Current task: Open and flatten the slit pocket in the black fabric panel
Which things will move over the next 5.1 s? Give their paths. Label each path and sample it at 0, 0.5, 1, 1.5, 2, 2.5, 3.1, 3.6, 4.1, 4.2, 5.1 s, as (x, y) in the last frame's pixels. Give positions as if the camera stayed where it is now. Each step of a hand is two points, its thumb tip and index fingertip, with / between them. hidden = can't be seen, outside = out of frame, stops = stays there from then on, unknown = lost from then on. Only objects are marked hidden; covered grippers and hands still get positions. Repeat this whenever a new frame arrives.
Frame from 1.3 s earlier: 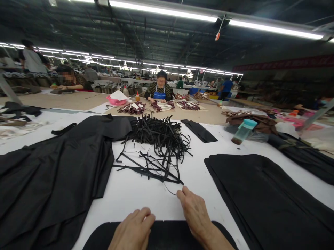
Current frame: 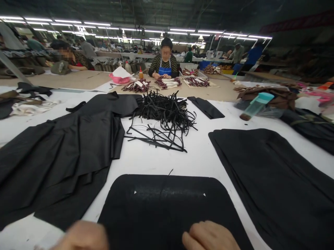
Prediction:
thin black strip: hidden (173, 223) (167, 201) (167, 198) (169, 198) stops
thin black strip: hidden (89, 203) (89, 203) (89, 203) (89, 203) (89, 203) (89, 203) (89, 203) (89, 203) (89, 203) outside

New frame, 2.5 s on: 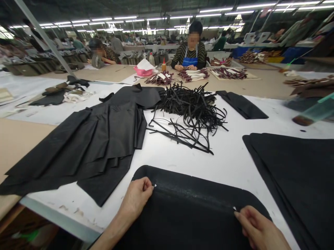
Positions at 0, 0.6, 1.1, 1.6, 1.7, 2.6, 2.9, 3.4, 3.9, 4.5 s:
thin black strip: (122, 195) (122, 195) (122, 195) (122, 195) (122, 195) outside (159, 236) (199, 201) (195, 194) (194, 192)
left hand: (151, 187)/(150, 193) (150, 186)/(150, 189) (175, 219)/(195, 212) (161, 216)/(178, 206) (150, 213)/(170, 202) (182, 236)/(188, 246) (184, 239)/(186, 244) (157, 186)/(156, 190) (153, 179)/(154, 184) (154, 179)/(153, 185)

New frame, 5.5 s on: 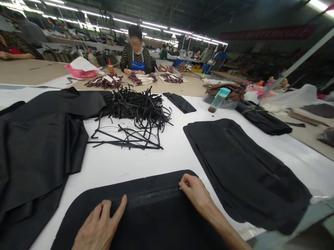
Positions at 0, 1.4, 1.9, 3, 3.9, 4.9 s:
black fabric panel with slit: (149, 219) (149, 219) (149, 219) (149, 219) (143, 225) (152, 224)
left hand: (96, 224)/(124, 198) (120, 217)/(137, 196) (90, 226)/(113, 202) (152, 242)/(157, 214) (157, 203)/(164, 193) (146, 213)/(151, 214)
right hand: (183, 183)/(184, 189) (150, 204)/(140, 192) (190, 200)/(176, 187) (146, 180)/(144, 177) (149, 180)/(151, 186) (176, 195)/(171, 202)

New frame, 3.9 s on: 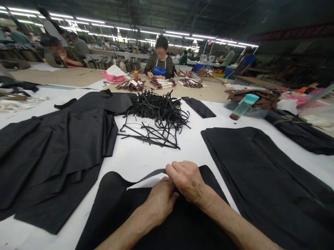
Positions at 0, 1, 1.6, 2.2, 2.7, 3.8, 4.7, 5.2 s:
black fabric panel with slit: (159, 212) (165, 216) (162, 217) (165, 220) (166, 220) (160, 220) (162, 219) (163, 219)
left hand: (174, 194)/(180, 186) (163, 200)/(168, 202) (130, 195)/(136, 197) (134, 194)/(138, 201) (135, 206)/(141, 202) (123, 196)/(135, 195) (148, 211)/(168, 196) (125, 217)/(144, 203)
right hand: (170, 170)/(170, 176) (191, 192)/(186, 198) (183, 197)/(178, 201) (161, 197)/(157, 201) (160, 205)/(151, 199) (160, 205)/(152, 199) (200, 204)/(193, 200) (212, 206)/(199, 195)

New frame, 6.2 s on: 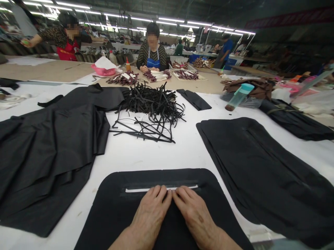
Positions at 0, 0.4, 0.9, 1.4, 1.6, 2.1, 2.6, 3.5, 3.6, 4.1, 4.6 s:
black fabric panel with slit: (162, 212) (162, 213) (162, 213) (160, 214) (154, 214) (157, 211) stops
left hand: (163, 203)/(171, 192) (145, 208)/(156, 195) (149, 204)/(162, 194) (122, 208)/(138, 199) (116, 195)/(129, 194) (121, 189)/(129, 194) (127, 189)/(131, 192) (128, 185)/(130, 191) (128, 185)/(131, 190) (126, 183)/(129, 187) (139, 193)/(156, 185)
right hand: (177, 204)/(170, 199) (181, 203)/(173, 195) (180, 205)/(170, 192) (197, 202)/(184, 195) (172, 197)/(167, 201) (143, 190)/(139, 192) (142, 188)/(141, 190) (165, 184)/(164, 189) (165, 183)/(164, 189) (166, 180)/(165, 185) (166, 177)/(164, 182)

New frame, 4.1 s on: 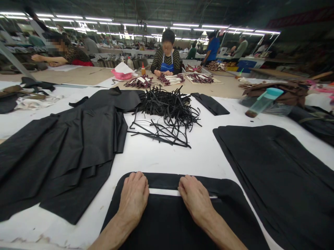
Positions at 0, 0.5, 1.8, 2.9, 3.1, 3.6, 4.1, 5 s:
left hand: (144, 183)/(147, 187) (157, 196)/(173, 189) (158, 201)/(172, 191) (174, 200)/(187, 189) (183, 200)/(188, 189) (190, 202)/(195, 189) (200, 198)/(209, 190) (191, 200)/(198, 189)
right hand: (183, 185)/(182, 191) (184, 183)/(181, 187) (187, 191)/(181, 190) (206, 187)/(202, 190) (205, 189)/(202, 191) (213, 192)/(215, 192) (220, 186)/(217, 188) (205, 189)/(210, 187)

